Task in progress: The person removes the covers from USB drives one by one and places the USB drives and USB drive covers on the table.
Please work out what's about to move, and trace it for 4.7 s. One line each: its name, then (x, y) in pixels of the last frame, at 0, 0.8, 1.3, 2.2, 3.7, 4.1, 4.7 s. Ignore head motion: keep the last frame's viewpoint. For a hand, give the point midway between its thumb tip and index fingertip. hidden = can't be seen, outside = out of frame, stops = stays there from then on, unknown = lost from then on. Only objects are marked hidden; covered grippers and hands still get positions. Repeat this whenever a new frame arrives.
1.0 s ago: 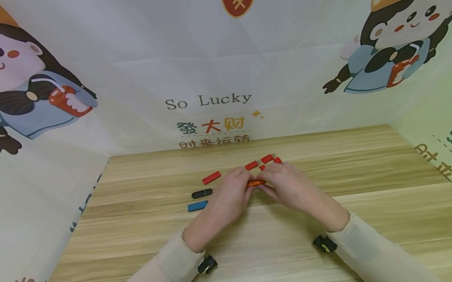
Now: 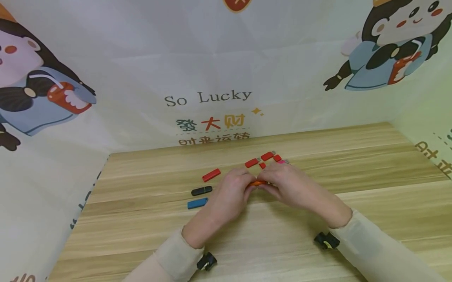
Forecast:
orange USB drive: (255, 183) (255, 184) (253, 183) (252, 183) (251, 176) (255, 174) (261, 171)
orange USB cap: (263, 183) (263, 183) (264, 183) (264, 181) (279, 178) (282, 182) (284, 183)
left hand: (249, 181) (250, 181) (250, 181) (248, 181) (245, 174) (248, 172) (253, 169)
right hand: (250, 183) (251, 183) (252, 182) (252, 182) (268, 177) (271, 180) (275, 183)

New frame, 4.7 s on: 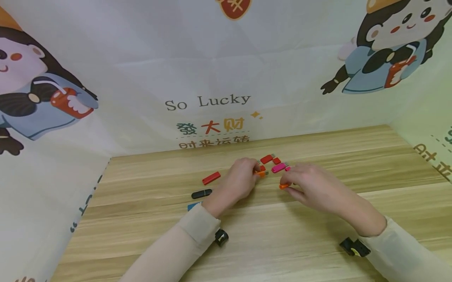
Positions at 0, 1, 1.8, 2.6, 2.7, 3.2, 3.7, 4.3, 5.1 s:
orange USB cap: (283, 186) (285, 187) (284, 187) (281, 181) (280, 181) (276, 179) stops
left hand: (252, 171) (255, 173) (254, 172) (247, 170) (245, 171) (241, 176) (234, 182) (227, 186) unknown
right hand: (274, 185) (275, 187) (276, 186) (273, 181) (272, 181) (268, 178) stops

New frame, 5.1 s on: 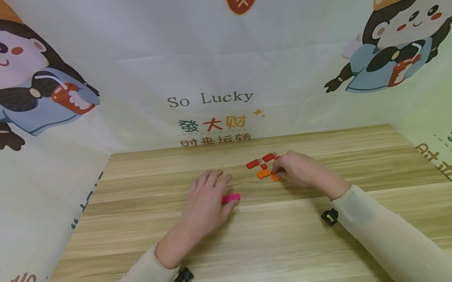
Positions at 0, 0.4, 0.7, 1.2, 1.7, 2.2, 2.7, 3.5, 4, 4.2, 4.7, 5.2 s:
red USB drive: (212, 176) (212, 176) (212, 176) (212, 176) (212, 176) (215, 174) (216, 173) (217, 174) (217, 173) (217, 172) (224, 172) (235, 173)
red USB cap: (218, 172) (218, 172) (218, 172) (218, 172) (218, 172) (219, 172) (219, 172) (221, 173) (220, 173) (221, 171) (229, 170) (239, 171)

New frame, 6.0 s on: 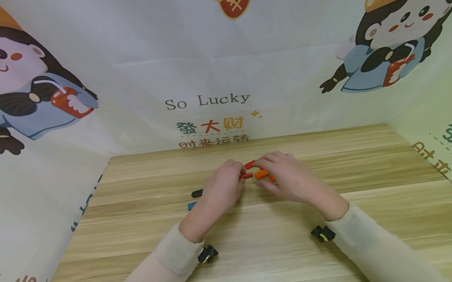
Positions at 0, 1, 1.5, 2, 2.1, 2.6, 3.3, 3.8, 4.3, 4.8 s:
red USB cap: (250, 175) (258, 176) (258, 177) (259, 176) (259, 176) (259, 177) (258, 177) (258, 177) (261, 176) (262, 174)
left hand: (238, 176) (245, 177) (245, 177) (246, 177) (247, 177) stops

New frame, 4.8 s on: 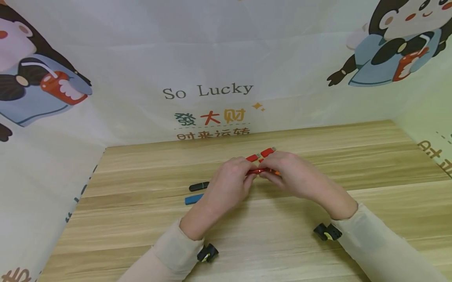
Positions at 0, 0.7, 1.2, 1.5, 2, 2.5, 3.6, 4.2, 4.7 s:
red USB drive: (252, 172) (250, 170) (251, 170) (253, 172) (259, 171) (270, 167) (291, 167) (295, 171) (295, 172)
red USB cap: (263, 170) (269, 165) (274, 163) (279, 162) (290, 163) (297, 164) (305, 165) stops
left hand: (250, 170) (246, 168) (247, 169) (249, 170) (254, 168) (263, 166) (282, 166) (285, 168) (285, 169)
right hand: (251, 172) (256, 168) (262, 165) (267, 164) (275, 165) (282, 166) (290, 167) stops

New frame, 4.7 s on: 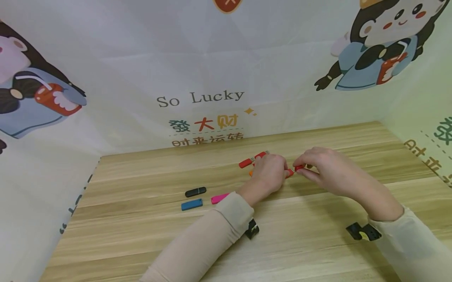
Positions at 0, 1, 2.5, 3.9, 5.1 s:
red USB cap: (299, 168) (301, 169) (297, 177) (296, 178) hidden
left hand: (279, 171) (265, 168) (219, 174) (213, 178) (219, 196)
right hand: (285, 169) (289, 173) (286, 175) (277, 174) (254, 179)

